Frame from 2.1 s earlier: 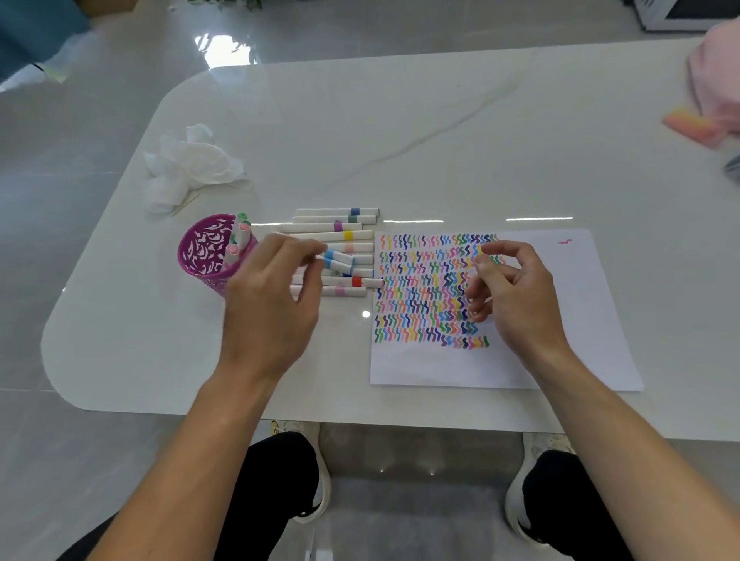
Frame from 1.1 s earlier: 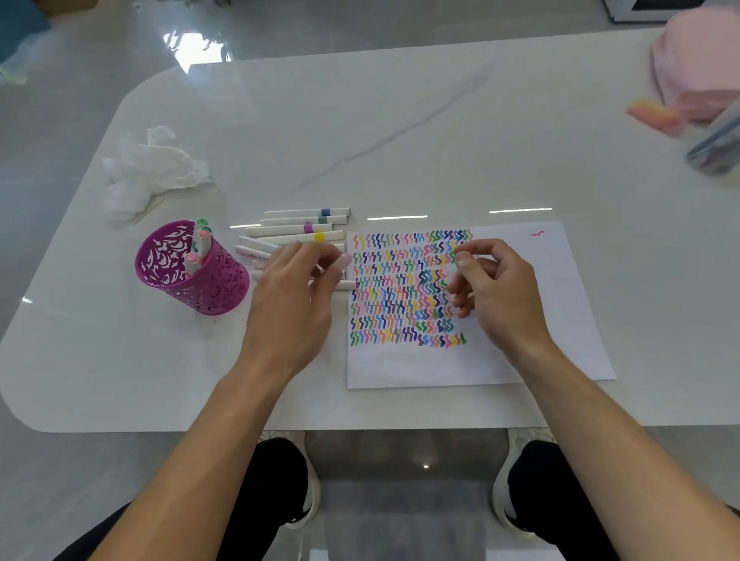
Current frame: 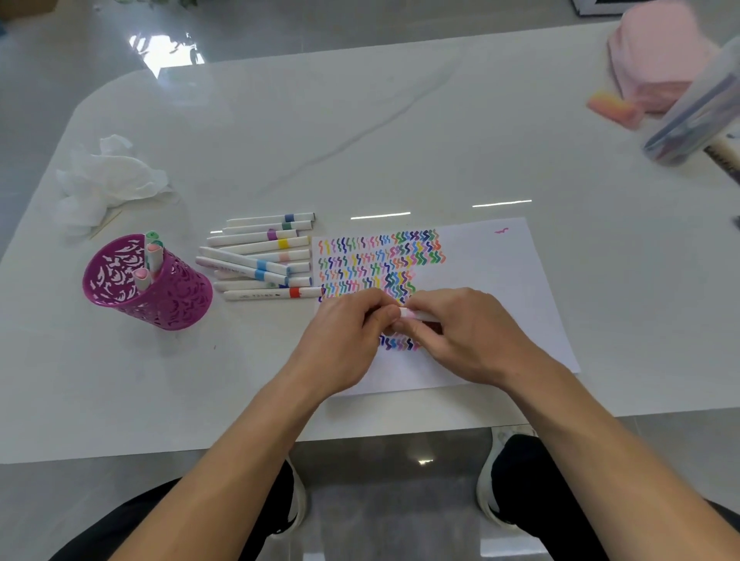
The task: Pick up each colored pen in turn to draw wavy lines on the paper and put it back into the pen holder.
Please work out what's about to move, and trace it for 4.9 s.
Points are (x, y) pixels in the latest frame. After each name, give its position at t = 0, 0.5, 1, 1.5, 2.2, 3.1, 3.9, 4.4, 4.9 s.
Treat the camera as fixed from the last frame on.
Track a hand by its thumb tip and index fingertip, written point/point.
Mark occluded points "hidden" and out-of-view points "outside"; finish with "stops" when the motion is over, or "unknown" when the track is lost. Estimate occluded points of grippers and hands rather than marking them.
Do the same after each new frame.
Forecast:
white marker with pink band: (425, 316) (434, 319) (429, 323) (423, 311) (431, 306) (459, 285) (457, 290) (460, 291) (475, 279)
left hand: (391, 304)/(401, 314) (400, 299)/(408, 320) (396, 300)/(401, 323) (404, 287)/(401, 318) (385, 275)/(389, 297) (392, 316)/(390, 310) (393, 316)/(388, 315) (391, 317)/(388, 315) (390, 311)/(389, 311)
right hand: (397, 315)/(416, 327) (405, 314)/(420, 320) (400, 318)/(415, 326) (401, 308)/(414, 315) (400, 305)/(419, 300) (428, 274)/(438, 267) (424, 279)/(445, 287) (425, 287)/(447, 292) (435, 270)/(453, 270)

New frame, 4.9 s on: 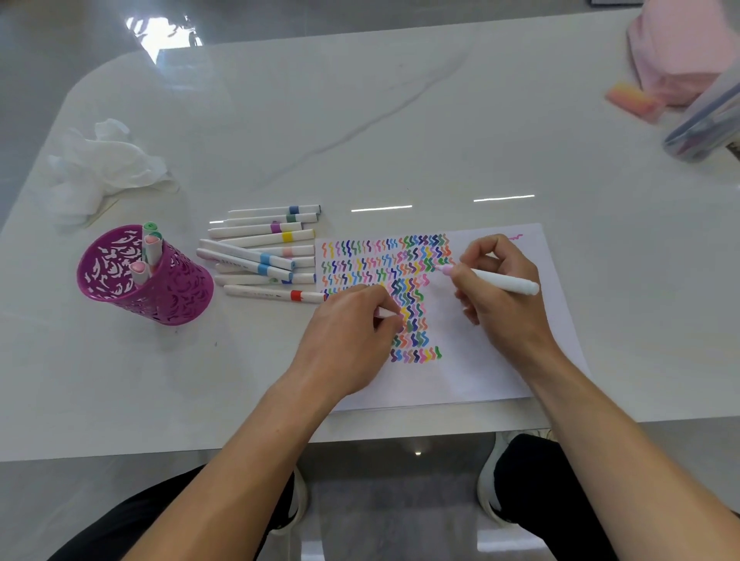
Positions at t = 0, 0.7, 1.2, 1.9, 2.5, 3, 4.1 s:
white marker with pink band: (490, 279) (463, 245) (451, 254) (444, 257) (427, 255) (269, 257) (137, 251)
left hand: (399, 310)/(398, 309) (383, 272)/(388, 269) (394, 276)/(406, 275) (389, 282)/(405, 278) (382, 271)/(389, 272) (256, 215)/(246, 222) (109, 250)/(123, 230)
right hand: (447, 267)/(467, 268) (442, 246)/(428, 254) (429, 258)/(432, 260) (436, 245)/(421, 265) (428, 241)/(403, 267) (438, 241)/(431, 265) (449, 239)/(438, 247)

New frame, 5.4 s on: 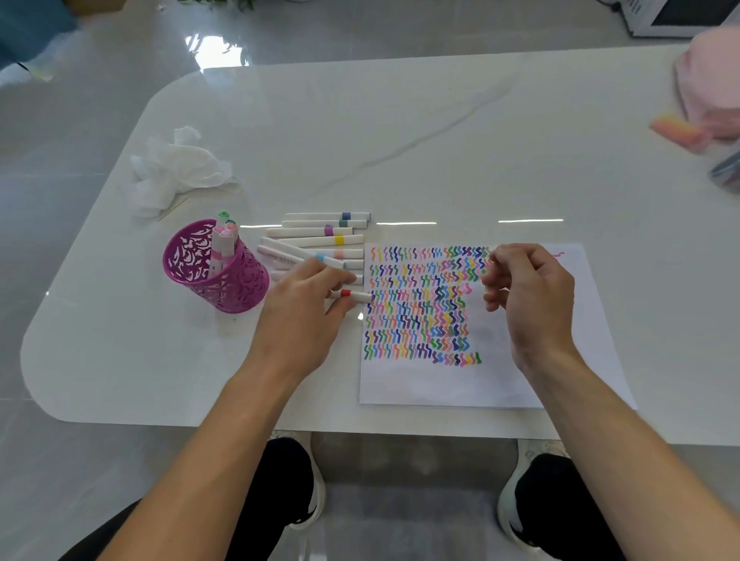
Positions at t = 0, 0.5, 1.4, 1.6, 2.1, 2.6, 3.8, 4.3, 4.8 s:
white marker with red band: (335, 294) (327, 297) (463, 277) (474, 292) (498, 308) (506, 312) (523, 299) (522, 301) (533, 295)
left hand: (354, 293)/(354, 273) (364, 302)/(364, 289) (426, 254)/(422, 247) (447, 267)/(439, 265) (467, 287)/(465, 308) (464, 283)/(469, 301) (435, 291)/(437, 289) stops
right hand: (500, 251)/(491, 260) (509, 252)/(502, 262) (444, 285)/(448, 273) (438, 303)/(445, 284) (464, 302)/(466, 303) (470, 299)/(466, 300) (491, 288)/(513, 295) (489, 293)/(512, 301) (496, 288)/(518, 295)

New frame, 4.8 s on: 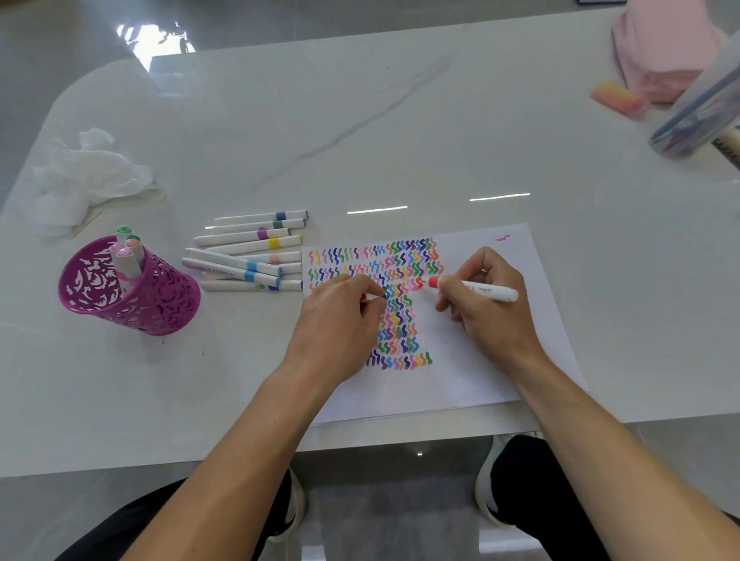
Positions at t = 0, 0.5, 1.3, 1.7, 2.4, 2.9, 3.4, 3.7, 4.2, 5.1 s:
white marker with red band: (472, 288) (472, 261) (438, 269) (434, 275) (309, 248) (70, 256) (89, 278) (122, 280) stops
left hand: (376, 290)/(380, 287) (379, 273)/(378, 266) (388, 280)/(391, 272) (387, 289)/(392, 284) (299, 225)/(283, 229) (23, 223)/(8, 185) (94, 255)/(72, 233) (116, 256)/(109, 248) (190, 260)/(183, 240) (269, 293)/(281, 278)
right hand: (437, 282)/(460, 287) (437, 259)/(438, 253) (424, 265)/(433, 270) (423, 271)/(431, 277) (433, 256)/(442, 242) (422, 259)/(424, 243) (423, 259)/(425, 242) (421, 262)/(423, 246) (425, 261)/(429, 245) (448, 251)/(454, 236)

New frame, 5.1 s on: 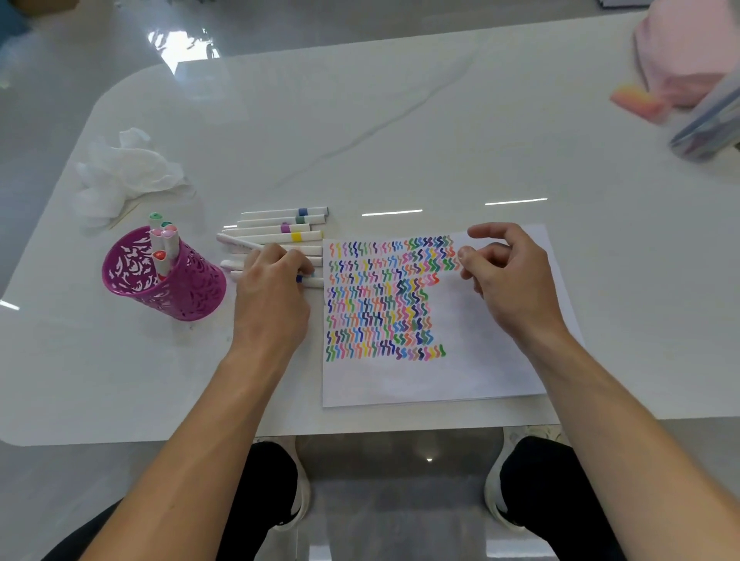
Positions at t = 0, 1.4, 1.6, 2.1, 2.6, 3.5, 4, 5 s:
white marker with royal blue band: (283, 279) (393, 292) (413, 291) (454, 314) (452, 313) (463, 271) (487, 281) (478, 288)
left hand: (291, 283)/(303, 270) (373, 260)/(370, 247) (390, 265)/(383, 265) (424, 294)/(417, 319) (417, 289)/(419, 321) (400, 289)/(401, 281) (397, 292)/(400, 287) (395, 290)/(399, 287)
right hand: (464, 246)/(470, 233) (434, 258)/(431, 267) (422, 262)/(417, 280) (420, 315)/(418, 316) (417, 307)/(405, 299) (474, 265)/(449, 244) (460, 277)/(465, 274) (450, 280)/(464, 284)

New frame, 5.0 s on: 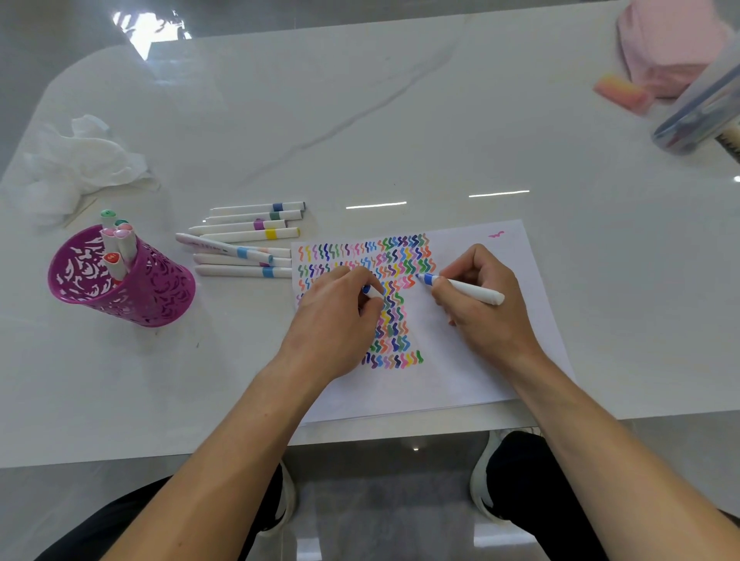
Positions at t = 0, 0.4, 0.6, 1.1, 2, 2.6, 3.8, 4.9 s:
white marker with royal blue band: (462, 288) (463, 290) (464, 292) (471, 287) (466, 242) (441, 256) (426, 255) (67, 222)
left hand: (376, 290)/(381, 287) (375, 289)/(380, 285) (374, 289)/(379, 285) (376, 293)/(379, 287) (370, 254)/(377, 246) (384, 267)/(394, 256) (375, 265)/(380, 259) (42, 197)/(50, 163)
right hand: (433, 280)/(448, 283) (432, 283)/(448, 289) (431, 285)/(450, 290) (441, 277)/(452, 280) (444, 234)/(434, 230) (427, 249)/(423, 253) (411, 253)/(405, 259) (468, 217)/(417, 250)

